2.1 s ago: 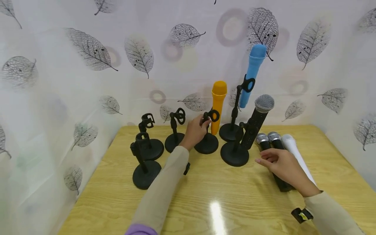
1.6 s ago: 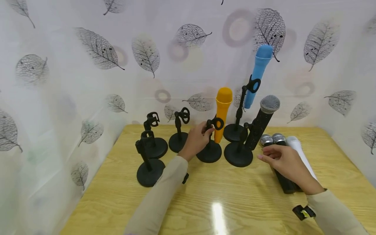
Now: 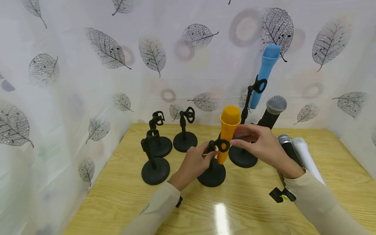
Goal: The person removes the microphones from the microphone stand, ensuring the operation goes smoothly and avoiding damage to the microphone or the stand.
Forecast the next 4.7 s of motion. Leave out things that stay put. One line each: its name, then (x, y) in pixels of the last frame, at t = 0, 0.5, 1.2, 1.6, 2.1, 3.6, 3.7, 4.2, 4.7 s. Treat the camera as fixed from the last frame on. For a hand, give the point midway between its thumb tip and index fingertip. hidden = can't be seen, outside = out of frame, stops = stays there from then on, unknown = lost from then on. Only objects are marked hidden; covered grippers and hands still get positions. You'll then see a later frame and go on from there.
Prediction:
orange microphone: (227, 133) (228, 137) (227, 139) (232, 130) (231, 126) (247, 102) (251, 99) (271, 101) (294, 103)
left hand: (217, 152) (217, 156) (217, 159) (218, 159) (218, 159) (218, 158) (219, 158) (217, 158) (209, 154)
right hand: (232, 136) (226, 140) (225, 141) (228, 133) (229, 132) (236, 124) (241, 120) (261, 118) (283, 119)

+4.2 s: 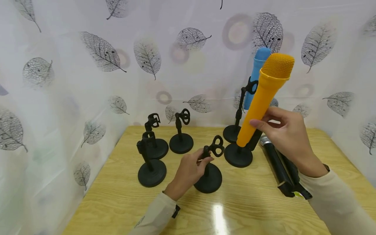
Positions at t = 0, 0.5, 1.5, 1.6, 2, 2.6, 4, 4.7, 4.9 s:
orange microphone: (262, 101) (284, 103) (290, 127) (287, 130) (278, 144) (267, 160) (264, 165) stops
short black microphone stand with ring clip: (208, 166) (201, 163) (184, 157) (183, 157) (180, 156) stops
left hand: (212, 158) (204, 154) (185, 149) (184, 148) (182, 147) (181, 146) (176, 156) (218, 160) (229, 147)
right hand: (253, 118) (274, 119) (286, 133) (286, 135) (276, 145) (266, 161) (264, 163) (264, 155) (264, 151)

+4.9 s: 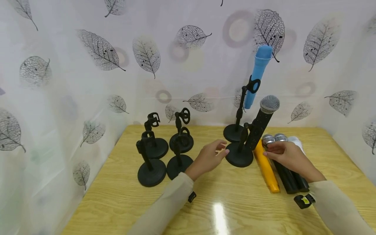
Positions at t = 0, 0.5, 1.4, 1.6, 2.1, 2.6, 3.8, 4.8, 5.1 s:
black speckled microphone with silver head: (261, 122) (261, 122) (258, 125) (254, 128) (249, 133) (243, 139) (228, 149) stops
short black microphone stand with spring clip: (241, 146) (241, 146) (239, 149) (236, 152) (231, 157) (226, 162) (214, 172) stops
left hand: (229, 147) (247, 130) (246, 137) (243, 139) (237, 145) (232, 149) (217, 160) stops
right hand: (265, 151) (263, 145) (263, 141) (262, 141) (254, 137) (244, 137) (228, 153) stops

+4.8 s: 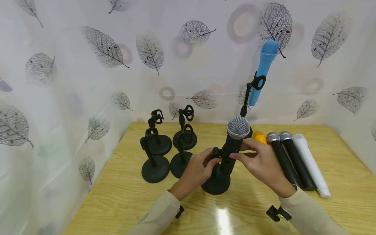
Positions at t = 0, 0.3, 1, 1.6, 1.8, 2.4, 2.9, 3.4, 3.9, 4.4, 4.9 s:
black speckled microphone with silver head: (233, 146) (233, 145) (234, 143) (234, 140) (235, 137) (237, 132) (238, 130) (240, 127) (243, 123) (246, 121) (249, 120)
right hand: (233, 152) (233, 152) (233, 150) (233, 147) (234, 145) (235, 139) (237, 139) (238, 134) (242, 130) (243, 129) (247, 132)

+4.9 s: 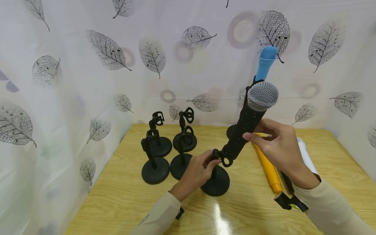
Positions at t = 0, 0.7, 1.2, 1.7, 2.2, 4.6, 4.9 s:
black speckled microphone with silver head: (248, 121) (266, 109) (274, 113) (289, 117) (305, 130) hidden (326, 168)
short black microphone stand with spring clip: (216, 170) (216, 169) (216, 163) (217, 153) (217, 147) (214, 130) (214, 130)
left hand: (221, 161) (222, 160) (222, 153) (222, 141) (221, 136) (216, 119) (213, 124)
right hand: (246, 134) (261, 120) (272, 122) (291, 120) (309, 125) unknown

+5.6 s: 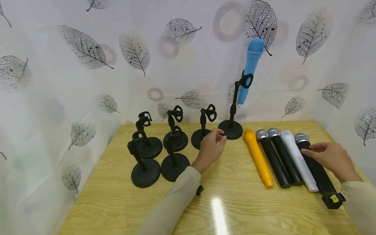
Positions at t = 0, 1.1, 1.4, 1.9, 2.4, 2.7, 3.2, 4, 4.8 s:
blue microphone: (250, 70) (250, 70) (250, 71) (250, 75) (252, 78) (253, 81) (253, 85) (248, 97) (238, 107)
tall black microphone stand: (233, 108) (234, 108) (233, 108) (234, 112) (234, 117) (234, 119) (233, 123) (227, 135) (217, 145)
left hand: (226, 134) (234, 106) (236, 105) (238, 112) (238, 118) (238, 122) (236, 128) (232, 139) (222, 149)
right hand: (308, 149) (256, 144) (256, 145) (258, 144) (259, 144) (261, 143) (262, 138) (257, 123) (242, 112)

